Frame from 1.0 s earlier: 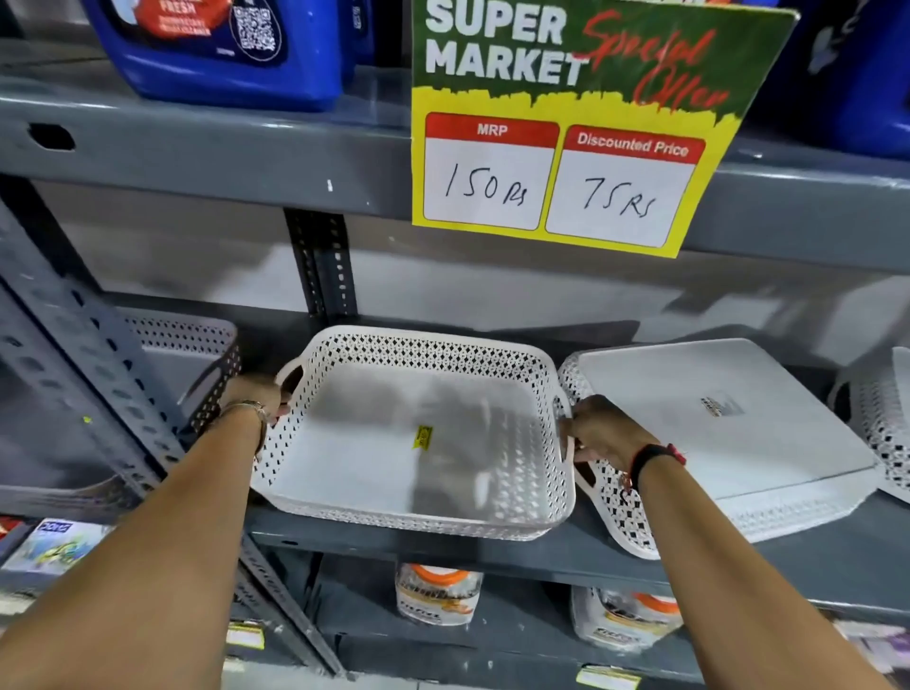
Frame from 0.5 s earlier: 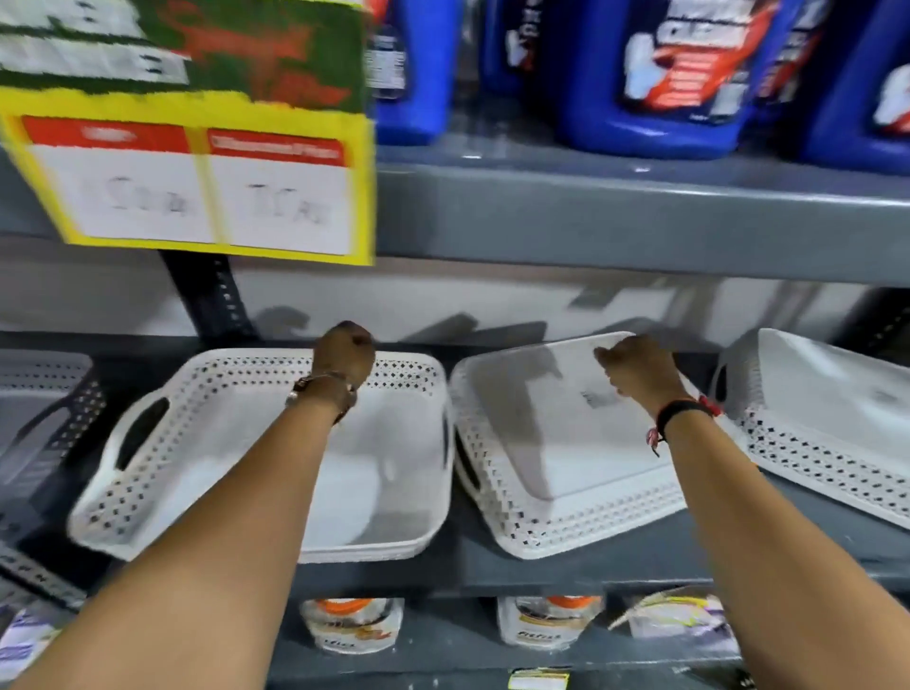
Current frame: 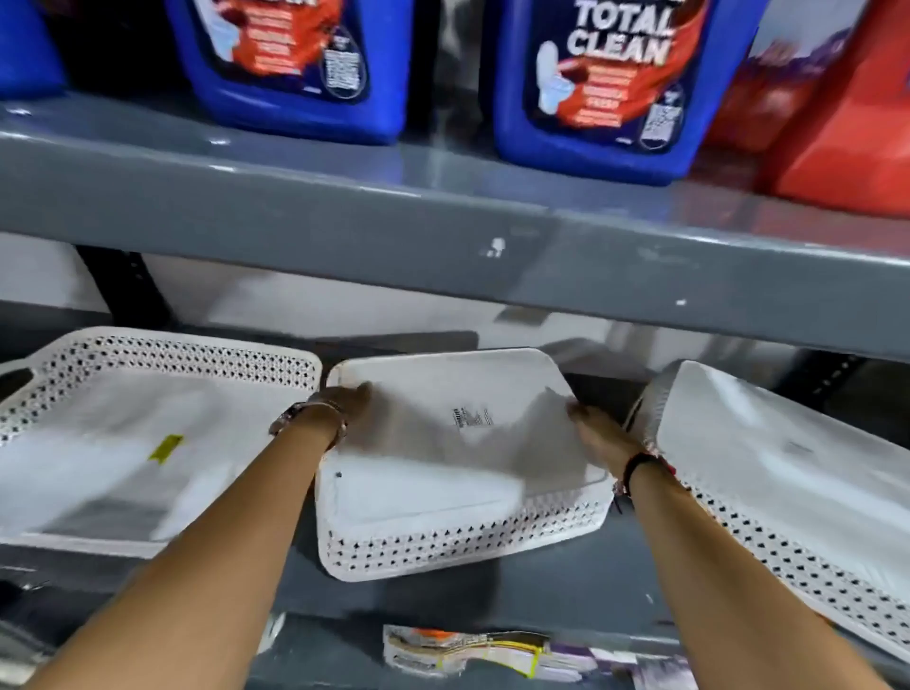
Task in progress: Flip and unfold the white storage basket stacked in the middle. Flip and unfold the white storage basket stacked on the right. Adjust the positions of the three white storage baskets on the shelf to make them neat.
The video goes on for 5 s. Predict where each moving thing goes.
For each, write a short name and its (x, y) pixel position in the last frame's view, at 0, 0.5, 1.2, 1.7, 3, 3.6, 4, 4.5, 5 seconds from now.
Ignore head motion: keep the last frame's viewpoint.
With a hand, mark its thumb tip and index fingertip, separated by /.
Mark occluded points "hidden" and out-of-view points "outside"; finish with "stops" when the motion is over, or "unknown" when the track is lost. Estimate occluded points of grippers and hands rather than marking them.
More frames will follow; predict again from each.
white perforated plastic basket: (462, 458) (501, 380) (469, 482) (474, 480) (474, 480) (474, 480) (474, 480) (465, 481) (461, 467)
white perforated plastic basket: (789, 491) (789, 491) (789, 491) (789, 491) (779, 420) (751, 504) (769, 506) stops
left hand: (380, 373)/(348, 405) (313, 300)/(335, 324) (318, 444)/(308, 449) (405, 401)/(389, 383) (659, 344)/(680, 370) (652, 474)/(637, 471) (585, 387)/(557, 378) (314, 444)/(279, 407) (330, 395)/(326, 392)
right hand: (565, 399)/(562, 416) (694, 333)/(627, 344) (617, 491)/(617, 507) (736, 440)/(745, 479) outside outside (785, 449)/(789, 435) (609, 450)/(626, 421) (616, 459)/(619, 418)

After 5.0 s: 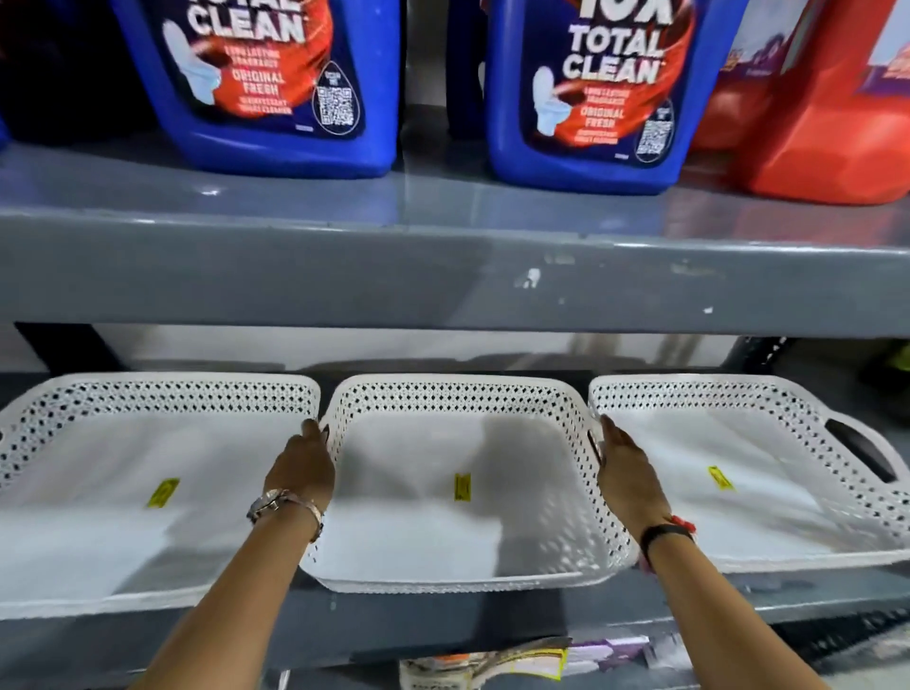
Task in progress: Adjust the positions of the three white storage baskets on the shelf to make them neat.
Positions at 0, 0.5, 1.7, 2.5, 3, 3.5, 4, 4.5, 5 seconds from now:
white perforated plastic basket: (462, 482) (462, 451) (471, 496) (470, 504) stops
left hand: (318, 429)/(311, 426) (328, 404)/(320, 399) (319, 451)/(309, 410) (307, 469)/(314, 418) (309, 468)/(313, 419) (311, 468)/(314, 420) (313, 467)/(315, 420) (314, 467)/(313, 416) (312, 464)/(307, 422)
right hand: (609, 450)/(605, 410) (601, 427)/(597, 384) (608, 449)/(610, 415) (631, 472)/(611, 419) (628, 470)/(616, 420) (618, 457)/(610, 419) stops

